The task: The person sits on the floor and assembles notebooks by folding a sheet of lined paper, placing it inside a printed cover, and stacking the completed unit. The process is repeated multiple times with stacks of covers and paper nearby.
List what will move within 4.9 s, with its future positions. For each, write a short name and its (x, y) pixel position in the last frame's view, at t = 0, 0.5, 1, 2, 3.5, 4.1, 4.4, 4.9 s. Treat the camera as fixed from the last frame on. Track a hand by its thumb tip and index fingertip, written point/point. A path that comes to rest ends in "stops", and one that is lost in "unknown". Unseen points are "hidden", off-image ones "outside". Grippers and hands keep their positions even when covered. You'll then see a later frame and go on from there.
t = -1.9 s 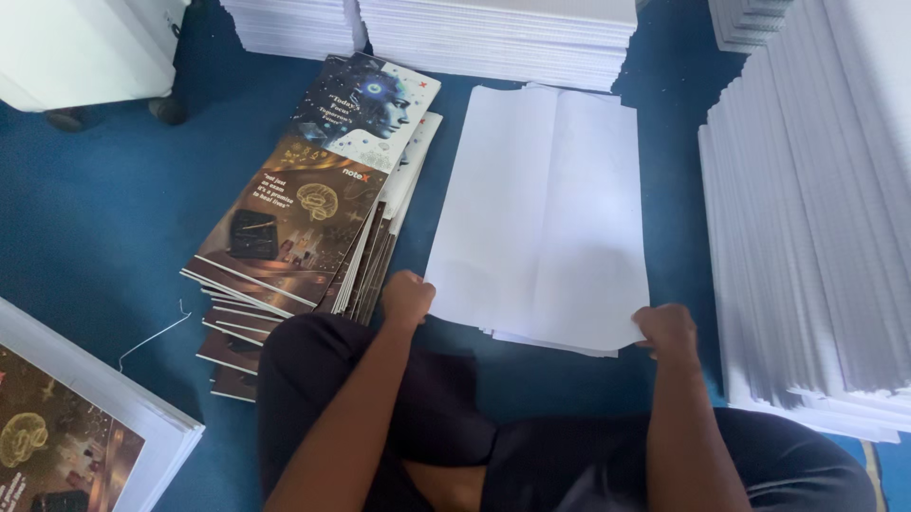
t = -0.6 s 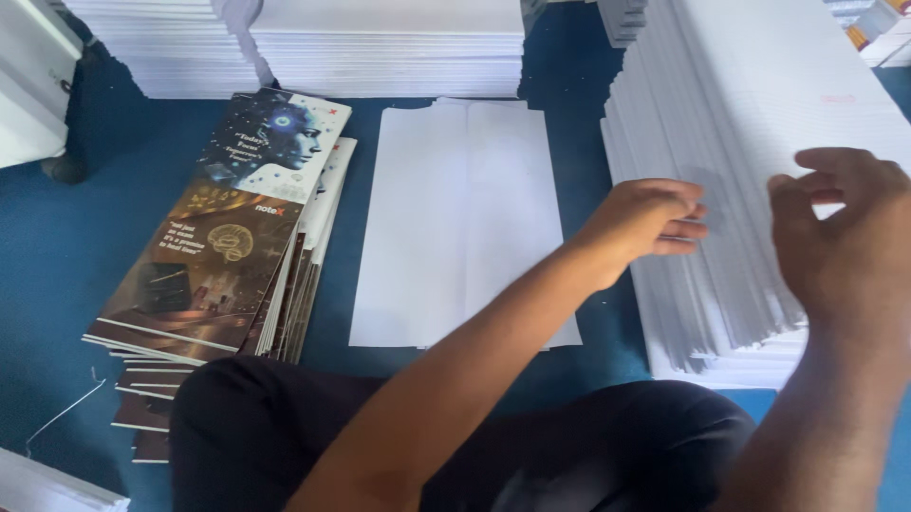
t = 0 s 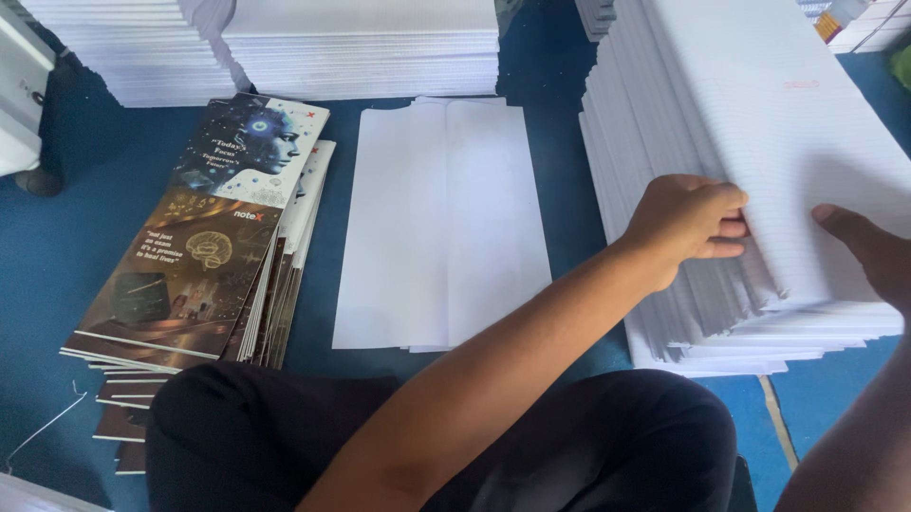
folded white index sheet: (446, 223) (446, 223) (446, 223) (446, 223) (443, 234) (433, 233) (423, 232) (416, 237)
folded bundle of lined paper: (776, 128) (783, 129) (761, 141) (694, 167) (526, 199) (510, 211) (493, 222) (485, 234)
left hand: (743, 197)/(737, 203) (786, 200)/(764, 200) (680, 200)/(677, 205) (627, 209)/(621, 198) (372, 297)/(327, 281) (355, 293)/(354, 280) (348, 286)/(351, 281) (399, 254)/(417, 263)
right hand: (815, 211)/(822, 221) (842, 217)/(884, 230) (807, 228)/(868, 247) (725, 170)/(796, 181) (547, 197)/(559, 178) (534, 219)/(546, 203) (517, 221)/(529, 202) (502, 229)/(511, 211)

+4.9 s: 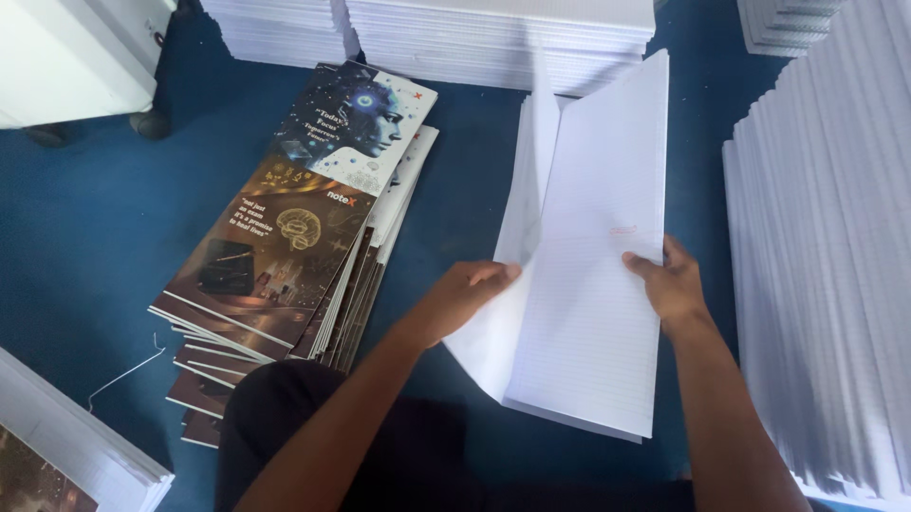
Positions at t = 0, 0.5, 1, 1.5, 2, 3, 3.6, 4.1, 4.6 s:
folded white index sheet: (524, 249) (577, 253) (580, 255) (579, 238) (576, 234) (569, 228) (560, 224) (577, 229) (558, 233)
folded bundle of lined paper: (598, 256) (635, 269) hidden hidden hidden hidden hidden hidden hidden
left hand: (511, 270)/(522, 279) (551, 305)/(548, 277) (509, 246)/(512, 245) (503, 221)/(522, 225) (501, 217)/(520, 220) (515, 210)/(528, 219) (522, 226)/(530, 222) (525, 233)/(534, 231) (521, 234)/(526, 231)
right hand: (624, 256)/(635, 236) (637, 264)/(644, 245) (628, 254)/(635, 237) (641, 241)/(625, 236) (621, 245)/(615, 237) (615, 244)/(615, 240) (605, 241)/(599, 232) (681, 215)/(625, 239) (586, 253)/(597, 244)

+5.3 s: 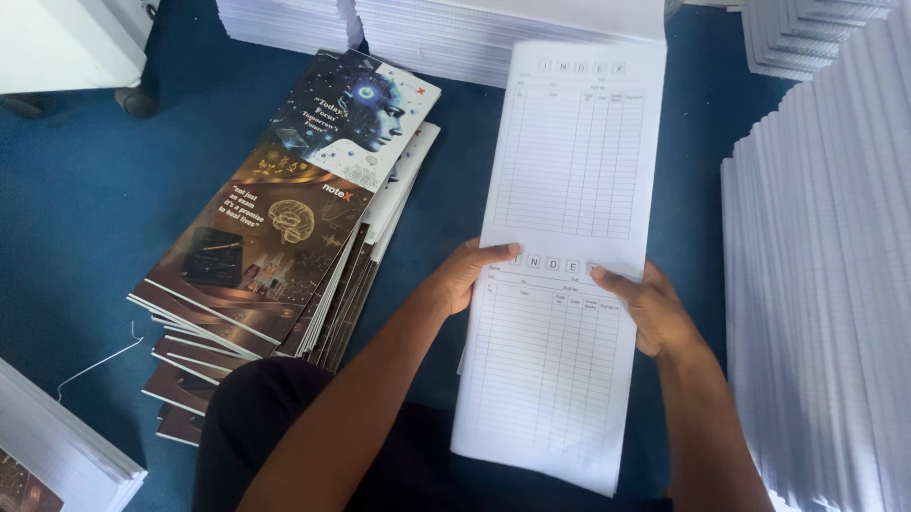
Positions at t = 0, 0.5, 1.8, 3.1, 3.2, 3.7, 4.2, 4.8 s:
folded white index sheet: (561, 259) (568, 275) (576, 296) (575, 293) (577, 293) (621, 279) (639, 279) (590, 284)
printed noteX notebook cover: (296, 186) (296, 186) (309, 185) (330, 184) (344, 182) (438, 224) (486, 247) (510, 258)
left hand: (518, 247)/(523, 246) (496, 253)/(496, 260) (368, 238)/(353, 218) (366, 240)/(365, 177) (381, 238)/(379, 176) (473, 282)/(463, 217) (503, 289)/(513, 245) (542, 304)/(551, 253)
right hand: (589, 270)/(598, 251) (596, 278)/(602, 253) (601, 277)/(606, 256) (604, 275)/(615, 258) (605, 277)/(613, 256) (659, 271)/(674, 245) (668, 269)/(680, 243) (587, 267)/(593, 251)

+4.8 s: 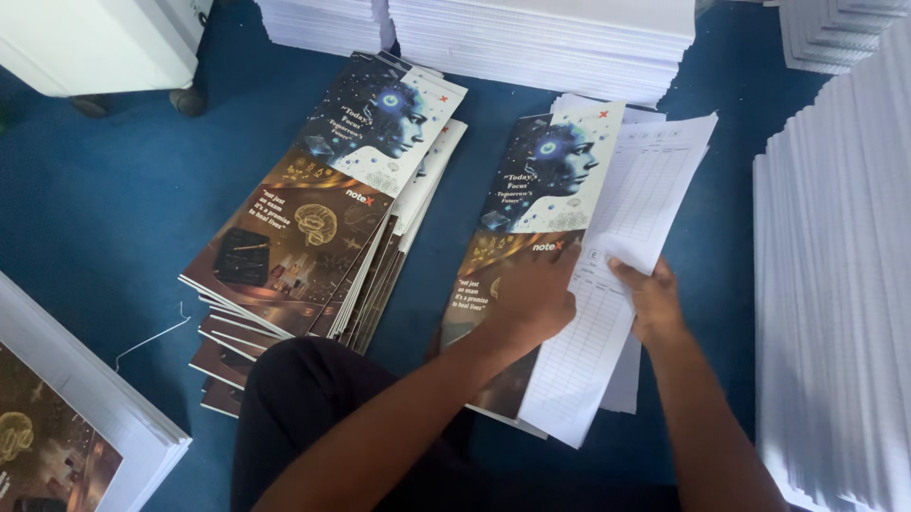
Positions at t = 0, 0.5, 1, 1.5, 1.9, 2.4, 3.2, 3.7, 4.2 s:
folded white index sheet: (615, 277) (616, 280) (618, 280) (660, 241) (667, 233) hidden hidden hidden hidden
printed noteX notebook cover: (527, 249) (530, 255) (532, 259) (564, 250) (576, 248) (583, 248) (591, 245) (591, 248) (584, 249)
left hand: (563, 296)/(573, 246) (571, 306)/(574, 271) (492, 254)/(470, 243) (497, 233)/(509, 231) (502, 230)/(513, 224) (507, 230)/(518, 226) (522, 227)/(529, 224) (527, 232)/(530, 226) (534, 249)/(526, 225)
right hand: (611, 260)/(618, 244) (609, 278)/(617, 267) (611, 277)/(621, 262) (628, 272)/(633, 248) (626, 277)/(633, 249) (627, 281)/(632, 254) (642, 269)/(643, 263) (637, 275)/(639, 266) (628, 277)/(629, 258)

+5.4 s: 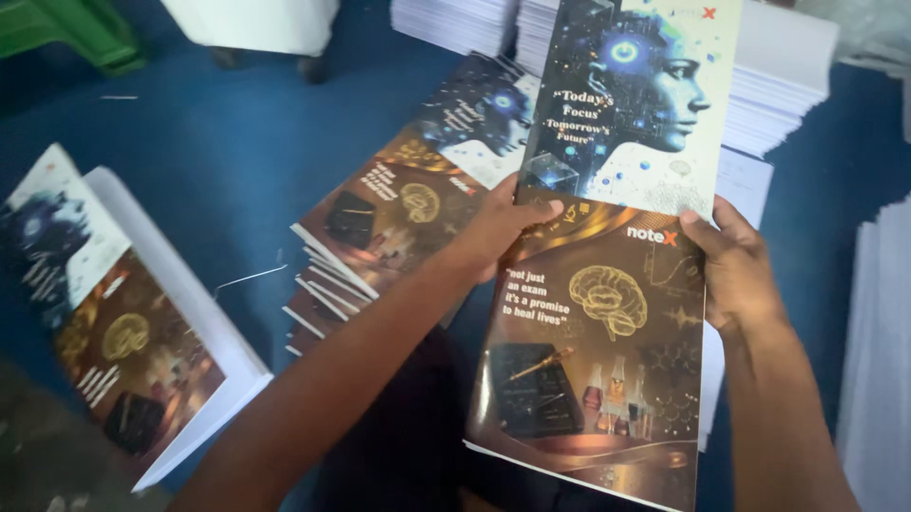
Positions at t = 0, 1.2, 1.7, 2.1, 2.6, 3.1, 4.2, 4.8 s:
printed noteX notebook cover: (612, 220) (127, 142) (73, 224) (125, 256) (149, 269) (150, 266) (155, 276) (154, 275)
left hand: (558, 206)/(555, 183) (22, 168)/(11, 147) outside (63, 284)/(49, 278) (95, 289)/(91, 293) (100, 293)/(87, 295) (132, 280)/(97, 248) (139, 271)/(83, 247)
right hand: (686, 215)/(678, 194) (240, 267)/(248, 209) (175, 313)/(167, 278) (205, 326)/(195, 296) (221, 327)/(215, 300) (222, 321)/(220, 294) (238, 327)/(247, 301) (240, 331)/(244, 287)

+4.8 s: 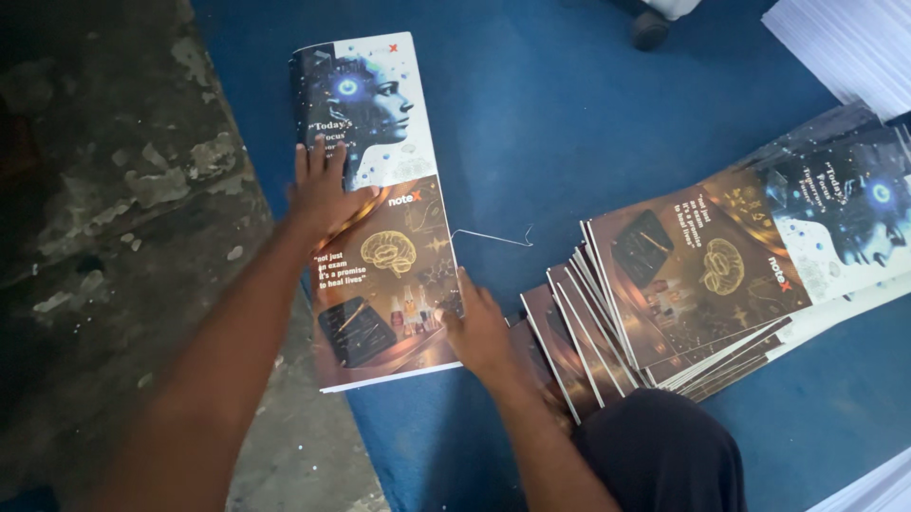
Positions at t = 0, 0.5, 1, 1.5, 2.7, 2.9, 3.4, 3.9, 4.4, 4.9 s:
printed noteX notebook cover: (374, 196) (373, 200) (368, 200) (370, 203) (347, 181) stops
left hand: (376, 197)/(340, 147) (373, 198)/(333, 151) (366, 200)/(330, 150) (368, 203)/(349, 139) (722, 288)/(757, 239) (808, 373)/(839, 339) outside outside outside outside
right hand: (446, 317)/(466, 271) (443, 315)/(460, 268) (442, 312)/(460, 267) (442, 313)/(462, 268) (759, 361)/(792, 323) (803, 427)/(840, 398) outside outside outside outside

